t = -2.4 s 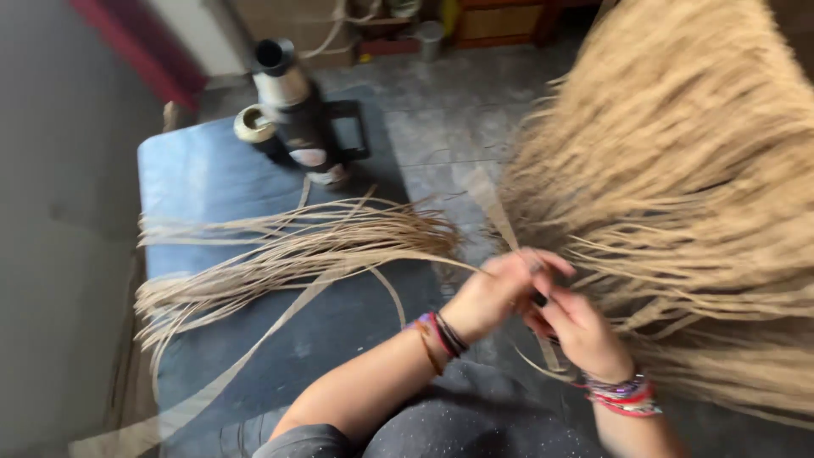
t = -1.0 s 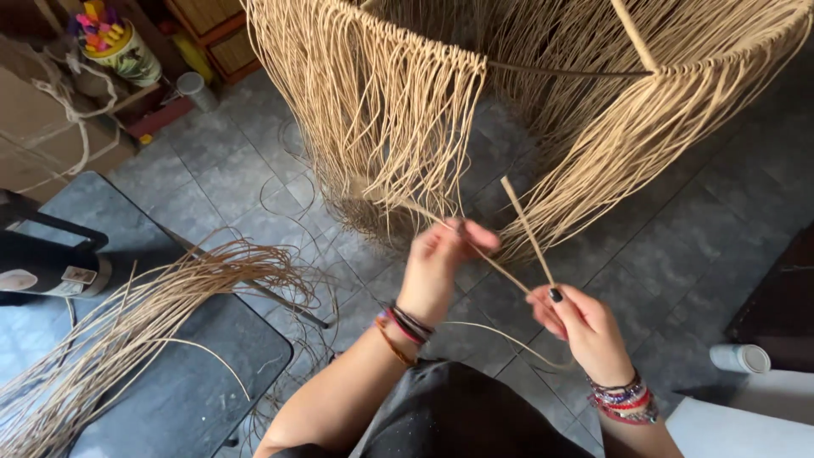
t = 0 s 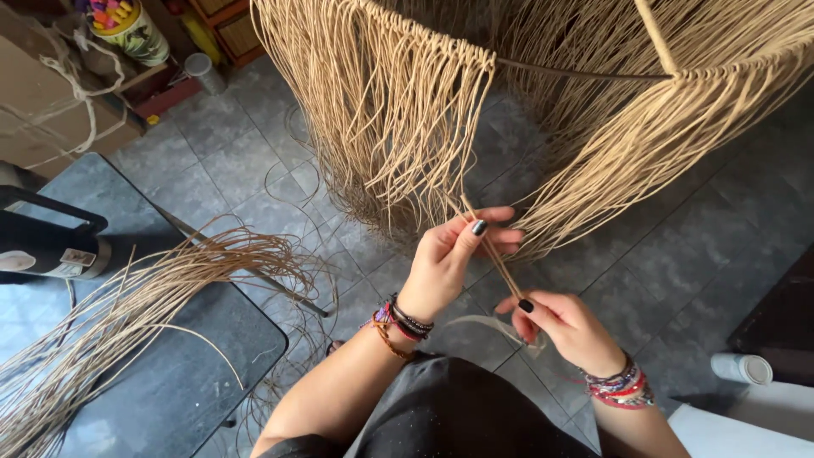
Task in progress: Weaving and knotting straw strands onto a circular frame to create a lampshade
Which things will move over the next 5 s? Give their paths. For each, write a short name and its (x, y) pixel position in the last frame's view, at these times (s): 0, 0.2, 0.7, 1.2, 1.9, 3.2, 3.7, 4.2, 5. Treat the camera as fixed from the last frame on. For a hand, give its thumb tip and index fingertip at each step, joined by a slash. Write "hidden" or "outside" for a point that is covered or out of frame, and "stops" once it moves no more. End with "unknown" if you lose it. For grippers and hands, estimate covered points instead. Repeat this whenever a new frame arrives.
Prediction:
long tan straw strand: (515, 290) (525, 295) (549, 303) (562, 276) (536, 260) (510, 197) (540, 179) (564, 172) (528, 153)
left hand: (483, 223)/(511, 210) (495, 230)/(524, 227) (544, 289)/(555, 268) (447, 252)/(446, 246) (492, 259)/(495, 214) (448, 181)/(449, 186) (539, 195)/(527, 175) (543, 174)/(553, 160) (469, 143)/(476, 143)
right hand: (525, 300)/(503, 313) (534, 303)/(510, 315) (559, 299)/(552, 314) (643, 301)/(636, 320) (576, 274)/(567, 271) (568, 213)/(578, 230) (555, 184)/(537, 180) (591, 177)/(566, 161) (587, 179)/(568, 170)

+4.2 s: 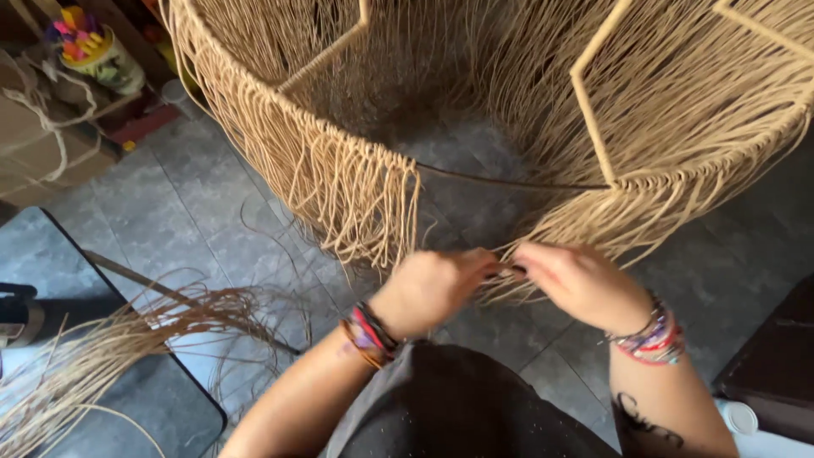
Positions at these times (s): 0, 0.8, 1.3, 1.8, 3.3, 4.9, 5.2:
long tan straw strand: (505, 267) (467, 246) (480, 134) (503, 204) (497, 203) (490, 214) (490, 214)
left hand: (478, 277)/(490, 259) (395, 243)/(407, 239) (468, 249)/(485, 214) (479, 245)/(474, 260) (477, 190)/(484, 183) (451, 219)/(472, 208) (397, 236)/(406, 219)
right hand: (536, 270)/(511, 250) (533, 269)/(514, 257) (532, 160)/(518, 148) (518, 243)/(516, 219) (504, 242)/(496, 244) (489, 245)/(495, 256) (498, 248)/(478, 236)

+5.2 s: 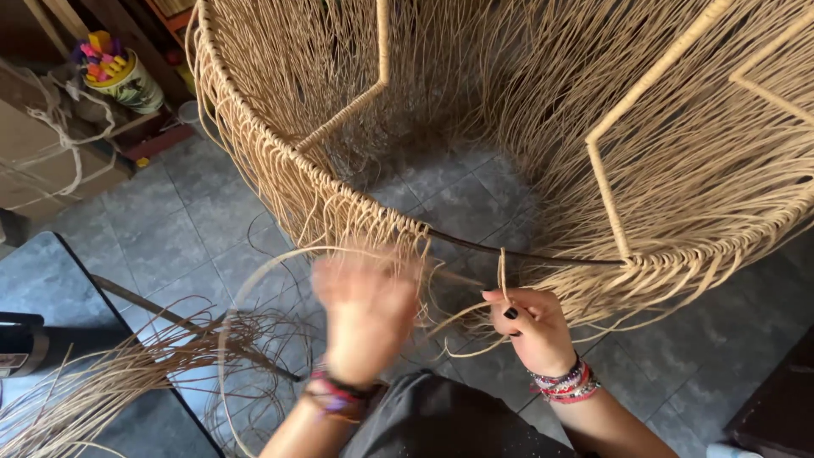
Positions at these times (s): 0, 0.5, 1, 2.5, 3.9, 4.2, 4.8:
long tan straw strand: (502, 277) (507, 286) (501, 268) (479, 267) hidden hidden hidden
left hand: (407, 296)/(417, 282) (499, 264)/(502, 256) (485, 198)/(498, 229) (426, 282)/(433, 319) outside outside outside/(6, 443)
right hand: (509, 311)/(488, 296) (516, 306)/(500, 281) (504, 302)/(505, 340) (509, 264)/(503, 256) outside (102, 443)/(75, 442) outside

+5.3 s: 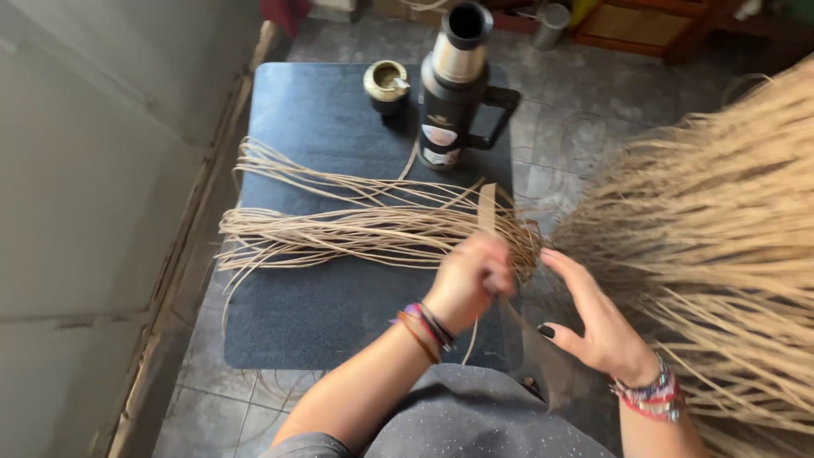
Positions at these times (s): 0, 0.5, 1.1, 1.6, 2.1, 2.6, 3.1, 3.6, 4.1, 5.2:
long tan straw strand: (499, 290) (589, 315) (713, 448) outside outside outside outside outside outside outside
left hand: (497, 244)/(490, 262) (556, 302)/(577, 276) (764, 433)/(743, 451) outside outside outside outside outside outside outside
right hand: (549, 330)/(549, 261) (613, 337)/(601, 333) outside outside outside outside outside outside outside outside

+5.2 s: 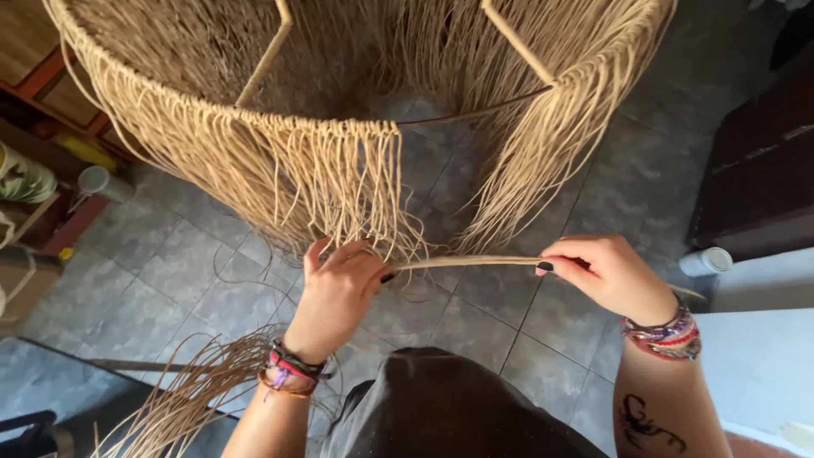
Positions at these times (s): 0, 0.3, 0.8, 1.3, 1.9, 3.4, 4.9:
long tan straw strand: (471, 261) (476, 275) (459, 276) (475, 249) (452, 204) (463, 140) (482, 143)
left hand: (388, 275)/(388, 268) (445, 278)/(444, 278) (428, 282)/(426, 286) (463, 269)/(465, 239) (399, 222)/(403, 221) (457, 188)/(461, 188) (471, 130)/(465, 120)
right hand: (546, 265)/(538, 268) (500, 274)/(497, 278) (484, 272)/(476, 279) (477, 245)/(479, 253) (510, 193)/(494, 196) (491, 155)/(482, 142) (496, 158)/(491, 159)

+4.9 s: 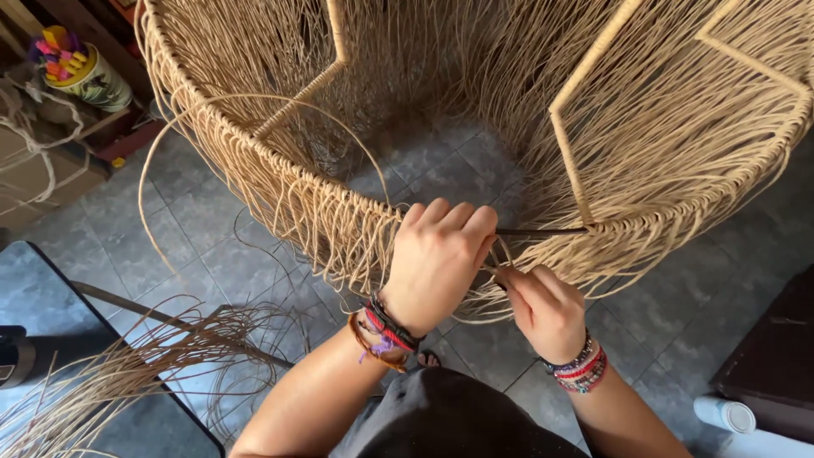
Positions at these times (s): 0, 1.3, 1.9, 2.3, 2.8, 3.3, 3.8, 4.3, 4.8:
long tan straw strand: (496, 254) (485, 252) (482, 251) (476, 247) (469, 247) (471, 251) (459, 263) (457, 249) (462, 237)
left hand: (487, 239)/(483, 228) (478, 341)/(479, 338) (487, 316)/(501, 323) (481, 323)/(474, 340) (478, 302)/(471, 314) (485, 306)/(471, 306) (453, 271)/(456, 245) (432, 182)/(442, 184) (426, 153)/(439, 181)
right hand: (507, 271)/(502, 271) (500, 276)/(491, 264) (502, 275)/(489, 260) (496, 273)/(483, 257) (494, 269)/(481, 255) (487, 271)/(474, 257) (464, 288)/(450, 286) (472, 293)/(469, 287) (476, 290)/(473, 283)

